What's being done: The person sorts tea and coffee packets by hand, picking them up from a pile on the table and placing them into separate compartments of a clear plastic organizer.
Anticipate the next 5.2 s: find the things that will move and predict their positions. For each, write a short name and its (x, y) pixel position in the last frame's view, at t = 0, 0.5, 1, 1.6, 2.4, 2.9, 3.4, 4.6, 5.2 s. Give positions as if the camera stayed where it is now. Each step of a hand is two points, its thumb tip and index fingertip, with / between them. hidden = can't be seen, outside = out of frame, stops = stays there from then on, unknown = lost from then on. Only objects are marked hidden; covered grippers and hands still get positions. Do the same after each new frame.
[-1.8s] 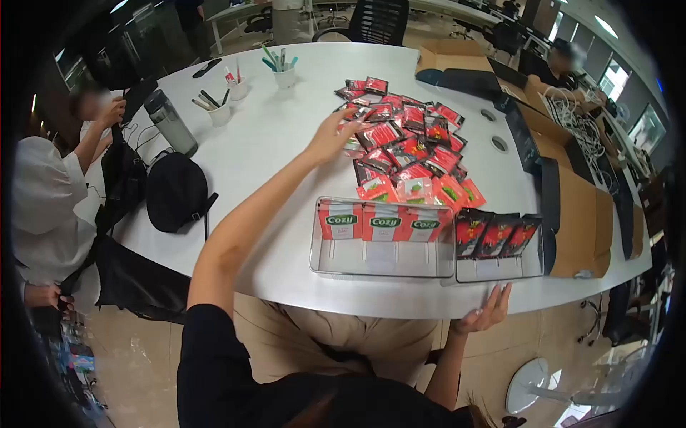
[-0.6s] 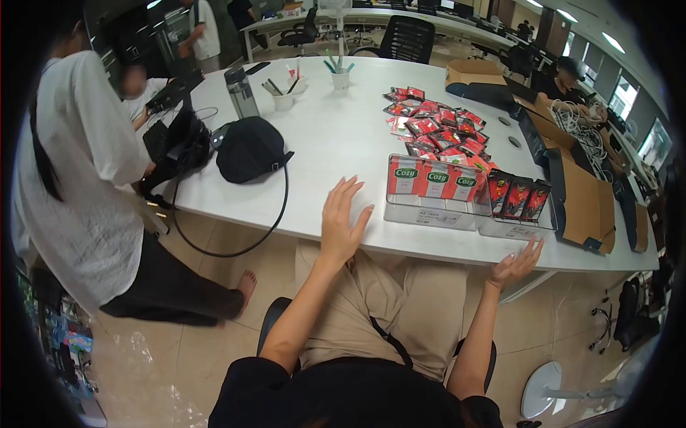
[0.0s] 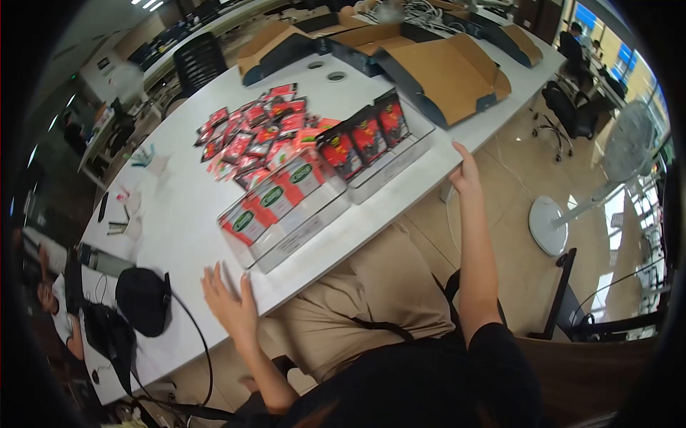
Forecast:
left hand: (243, 279)/(217, 265) (239, 277)/(207, 265) (216, 289)/(203, 279) (230, 318)/(214, 302) (238, 280)/(207, 265) (252, 264)/(210, 266) (369, 212)/(363, 190) (369, 194)/(365, 171) (372, 198)/(372, 174)
right hand: (457, 144)/(450, 142) (454, 146)/(443, 143) (455, 146)/(448, 144) (455, 146)/(449, 148) (456, 146)/(450, 148) (466, 141)/(493, 132) (348, 194)/(342, 170) (350, 195)/(351, 183) (354, 201)/(353, 187)

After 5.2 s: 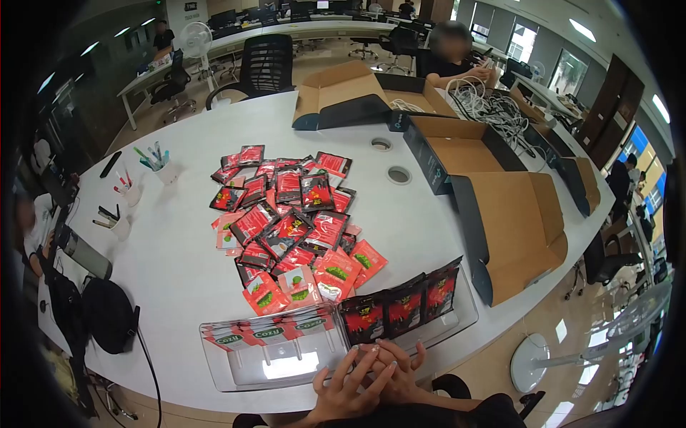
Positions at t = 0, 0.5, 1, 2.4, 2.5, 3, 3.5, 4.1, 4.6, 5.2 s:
left hand: (377, 386)/(389, 365) (383, 384)/(392, 366) (383, 402)/(396, 383) (375, 406)/(376, 392) (343, 415)/(340, 407) (316, 389)/(304, 382) (317, 384)/(306, 373) (310, 389)/(308, 377) (200, 334)/(195, 317) (190, 276)/(194, 269)
right hand: (357, 372)/(363, 357) (352, 378)/(357, 364) (374, 374)/(378, 363) (366, 365)/(378, 349) (351, 378)/(362, 356) (338, 368)/(345, 365) (332, 369)/(338, 365) (328, 375)/(327, 362) (371, 341)/(367, 335) (288, 255)/(258, 227)

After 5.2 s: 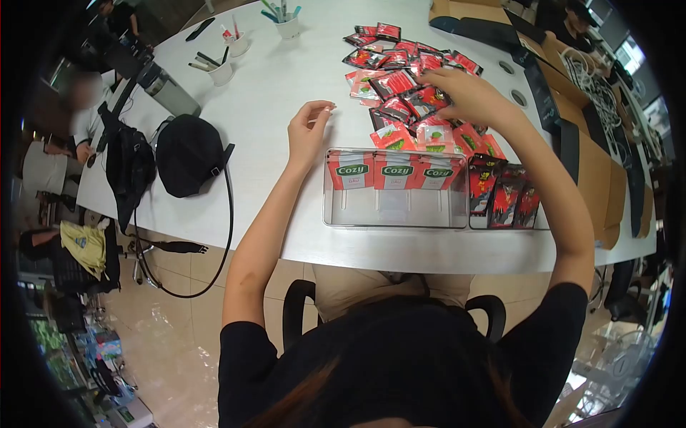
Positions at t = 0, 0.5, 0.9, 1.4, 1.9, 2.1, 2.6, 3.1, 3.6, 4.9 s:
red and black coffee packet: (426, 102) (398, 92) (389, 97) (368, 93) (369, 72) (350, 81) (373, 53) (523, 173) (516, 193) (510, 197)
red and black coffee packet: (393, 83) (383, 87) (372, 91) (348, 87) (344, 86) (336, 89) (339, 91) (319, 87) stops
red and black coffee packet: (396, 110) (396, 110) (396, 110) (328, 110) (318, 87) (318, 97) (308, 83) (290, 85) (293, 91) (300, 90)
left hand: (326, 110)/(329, 106) (334, 111)/(338, 108) (340, 115)/(340, 108) (340, 123)/(327, 96) (304, 98)/(319, 91) (323, 102)/(337, 99) (307, 97)/(328, 99) (292, 98)/(311, 96) stops
right hand: (442, 114)/(422, 81) (402, 103)/(388, 73) (395, 109)/(376, 77) (372, 108)/(358, 74) (373, 76)/(354, 57) (359, 86)/(348, 67) (380, 58)/(376, 38) (521, 169)/(530, 153) (485, 216)/(484, 149) (516, 248)/(507, 215)

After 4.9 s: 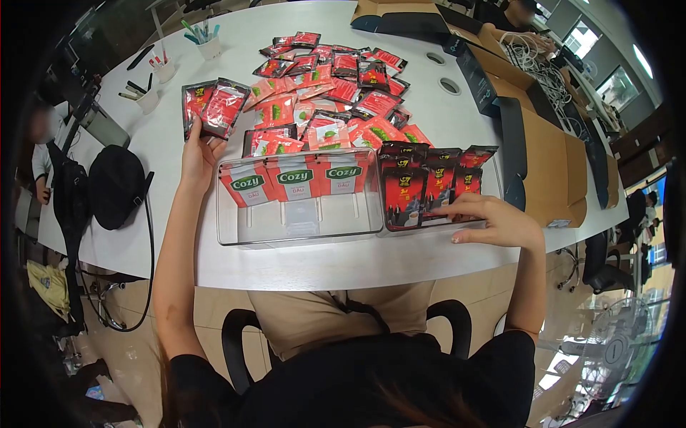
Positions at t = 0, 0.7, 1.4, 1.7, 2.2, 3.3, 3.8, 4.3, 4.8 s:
red and black coffee packet: (437, 186) (441, 170) stops
red and black coffee packet: (224, 107) (224, 108) (226, 108) (226, 108) (224, 108) (211, 125) (411, 247) (458, 189) (404, 197)
red and black coffee packet: (196, 107) (196, 108) (198, 109) (197, 108) (197, 109) (147, 131) (350, 259) (313, 225) (315, 227)
left hand: (197, 115)/(215, 116) (196, 114)/(215, 116) (198, 114)/(215, 115) (198, 114)/(215, 115) (197, 115)/(215, 115) (152, 157)/(177, 148) (338, 286)/(346, 250) (301, 250)/(323, 229) (302, 250)/(325, 233)
right hand: (455, 245)/(440, 209) (446, 228)/(433, 199) (427, 240)/(407, 214) (424, 228)/(405, 200) (430, 226)/(416, 206) (451, 217)/(440, 192) (433, 243)/(436, 225) (500, 187)/(480, 161) (415, 187)/(405, 162)

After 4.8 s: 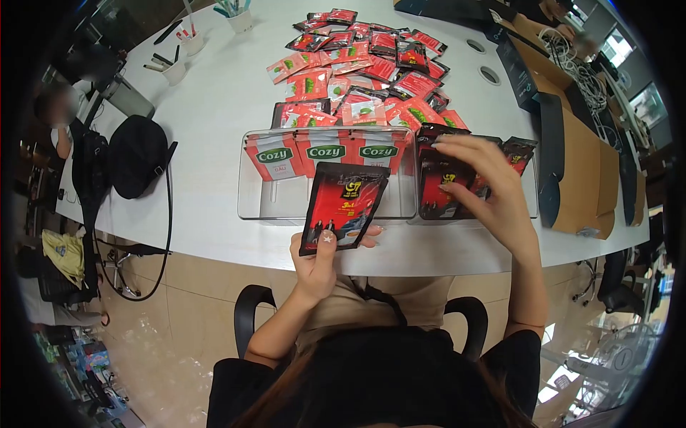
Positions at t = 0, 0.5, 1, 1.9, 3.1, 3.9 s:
red and black coffee packet: (443, 184) (441, 169) (442, 164) (437, 174) stops
red and black coffee packet: (344, 208) (347, 213) (359, 211) (482, 198) (475, 179) (480, 164)
left hand: (327, 232)/(353, 215) (333, 232)/(358, 218) (346, 231)/(367, 219) (388, 249)/(399, 226) (389, 246)/(399, 226) outside
right hand: (455, 174)/(447, 146) (441, 227)/(438, 198) (444, 223)/(440, 192) (502, 186)/(496, 175) (462, 231)/(465, 207) (472, 217)/(471, 192)

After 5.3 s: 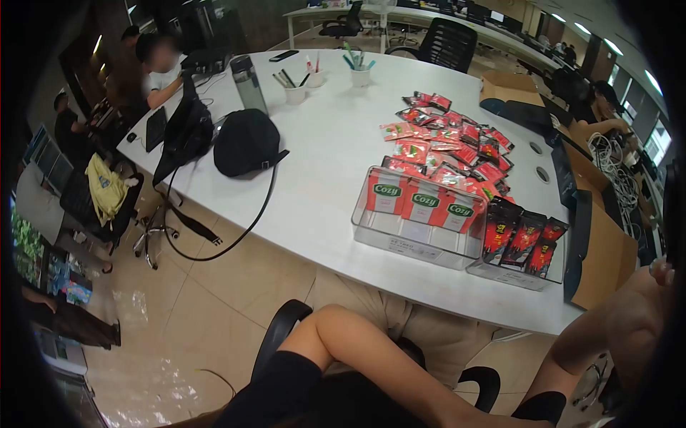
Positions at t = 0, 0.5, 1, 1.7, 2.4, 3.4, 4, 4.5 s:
pink Cozy tea packet: (404, 168) (404, 168) (404, 168) (404, 168) (376, 188) (364, 148) (377, 133) (365, 133)
pink Cozy tea packet: hidden hidden hidden hidden hidden (411, 151) (431, 142) (425, 160)

